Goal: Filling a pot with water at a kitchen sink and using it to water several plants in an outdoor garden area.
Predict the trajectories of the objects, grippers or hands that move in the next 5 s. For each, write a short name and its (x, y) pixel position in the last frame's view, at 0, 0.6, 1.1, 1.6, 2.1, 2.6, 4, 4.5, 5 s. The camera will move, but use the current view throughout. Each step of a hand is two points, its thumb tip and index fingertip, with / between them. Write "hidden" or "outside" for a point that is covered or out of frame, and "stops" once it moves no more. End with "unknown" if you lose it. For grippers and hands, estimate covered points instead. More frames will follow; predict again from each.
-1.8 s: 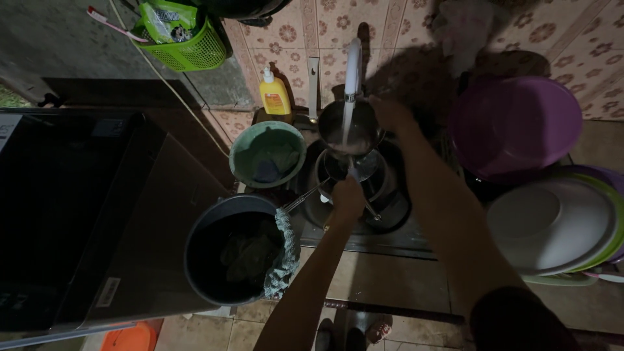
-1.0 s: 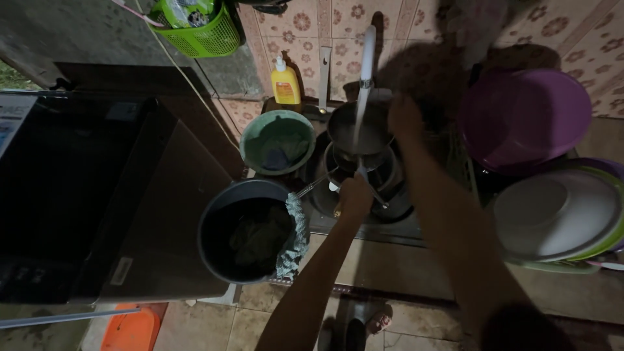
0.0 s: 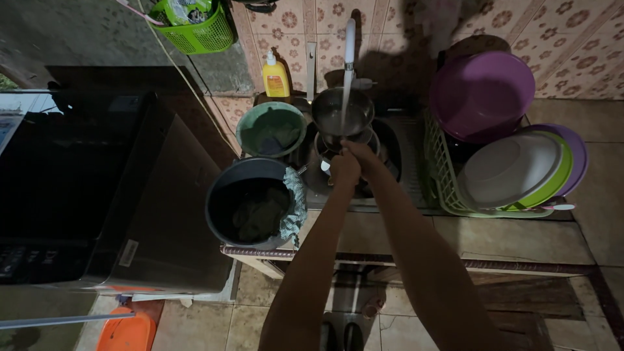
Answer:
steel saucepan with blue handle: (343, 114) (345, 115) (346, 112) (343, 123) (343, 125) (344, 126) (357, 128) (344, 108) (292, 99)
white faucet handle: (364, 84) (364, 84) (364, 84) (364, 84) (364, 84) (364, 84) (379, 88) (372, 75) (372, 75)
left hand: (345, 147)/(354, 167) (345, 145)/(353, 164) (347, 148)/(349, 163) (344, 154)/(346, 161) (341, 156)/(347, 168) (352, 171)/(348, 170) (358, 174)/(359, 182) (348, 146)/(357, 163) (301, 137)/(311, 152)
right hand: (341, 139)/(340, 151) (342, 138)/(339, 148) (343, 139)/(340, 149) (341, 146)/(339, 155) (339, 148)/(339, 160) (370, 125)/(375, 127) (395, 70)/(385, 74) (346, 139)/(341, 140) (297, 131)/(299, 140)

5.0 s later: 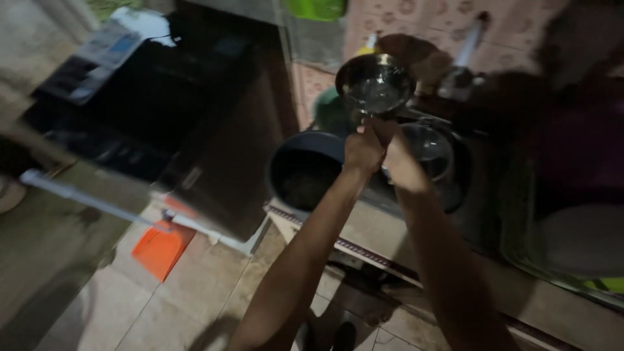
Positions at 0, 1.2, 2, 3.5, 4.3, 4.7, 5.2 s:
steel saucepan with blue handle: (374, 86) outside outside outside outside outside outside
left hand: (369, 126)/(372, 145) (35, 119)/(47, 126) outside outside outside outside outside
right hand: (367, 120)/(366, 129) (5, 116)/(2, 116) outside outside outside outside outside

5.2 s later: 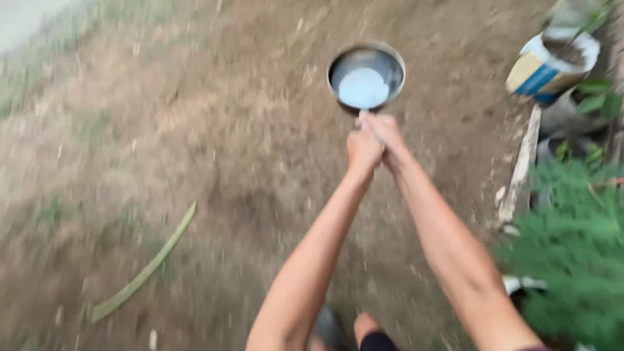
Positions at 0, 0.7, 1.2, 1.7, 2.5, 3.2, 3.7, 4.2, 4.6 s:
steel saucepan with blue handle: (366, 78) outside outside outside outside (611, 40) stops
left hand: (363, 126)/(375, 147) outside outside outside (599, 14)/(588, 30) (592, 55)/(583, 60) (589, 57)/(583, 60) (589, 56)/(584, 57) (591, 55)/(587, 57)
right hand: (362, 118)/(357, 125) outside outside outside (605, 8)/(597, 15) (593, 47)/(586, 54) stops

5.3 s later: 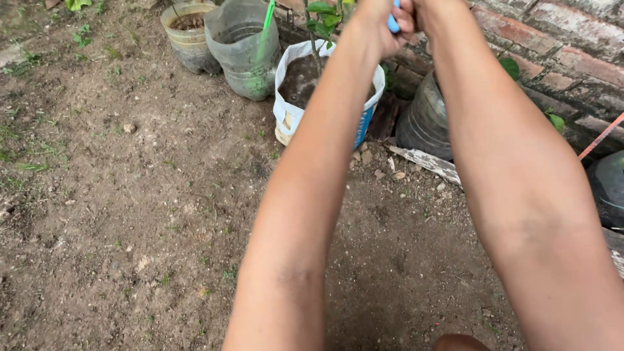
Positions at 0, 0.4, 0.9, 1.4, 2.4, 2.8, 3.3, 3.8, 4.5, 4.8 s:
steel saucepan with blue handle: (393, 12) (385, 13) (395, 16) (390, 30) (398, 21) (373, 40) outside hidden hidden hidden
left hand: outside outside (394, 45)/(399, 46) (382, 57)/(384, 57) (372, 64)/(375, 72) (374, 63)/(380, 93) outside unknown
right hand: (405, 17)/(407, 29) (382, 27)/(383, 40) (392, 36)/(396, 46) (385, 47)/(390, 52) (378, 52)/(388, 41) (369, 53)/(371, 67) outside unknown

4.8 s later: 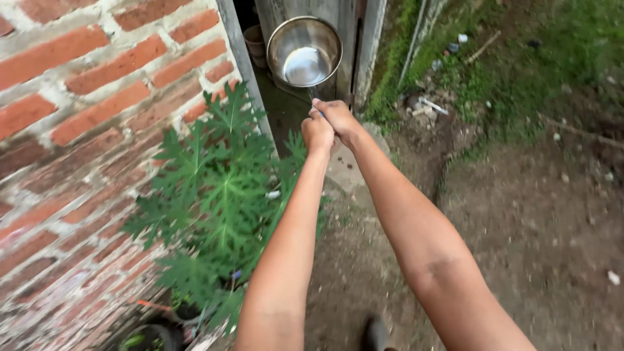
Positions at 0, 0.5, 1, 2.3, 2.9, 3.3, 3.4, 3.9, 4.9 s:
steel saucepan with blue handle: (304, 53) (280, 23) outside outside outside outside outside outside outside
left hand: (311, 109)/(323, 126) (296, 62)/(304, 76) (260, 2)/(267, 17) outside outside/(2, 17) outside outside outside outside
right hand: (314, 102)/(310, 116) (296, 58)/(294, 70) outside/(259, 11) outside outside/(5, 15) outside outside outside outside

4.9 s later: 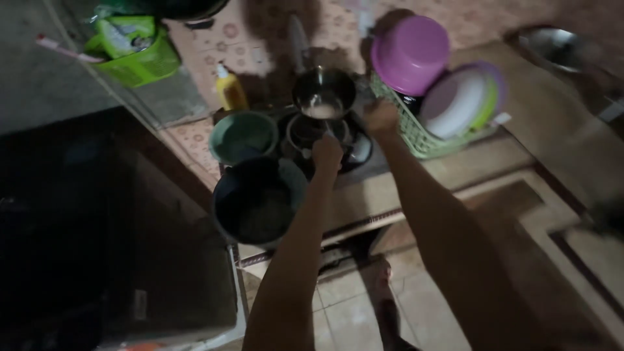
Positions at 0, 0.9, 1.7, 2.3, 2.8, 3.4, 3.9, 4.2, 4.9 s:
steel saucepan with blue handle: (324, 94) (302, 112) (294, 107) (297, 105) stops
left hand: (337, 145)/(326, 142) (311, 153)/(318, 160) (315, 155)/(315, 156) (316, 140)/(314, 145) (312, 135)/(318, 147) stops
right hand: (366, 102)/(372, 105) (303, 72)/(309, 69) (332, 71)/(334, 74) (311, 131)/(308, 140) (309, 128)/(308, 138) stops

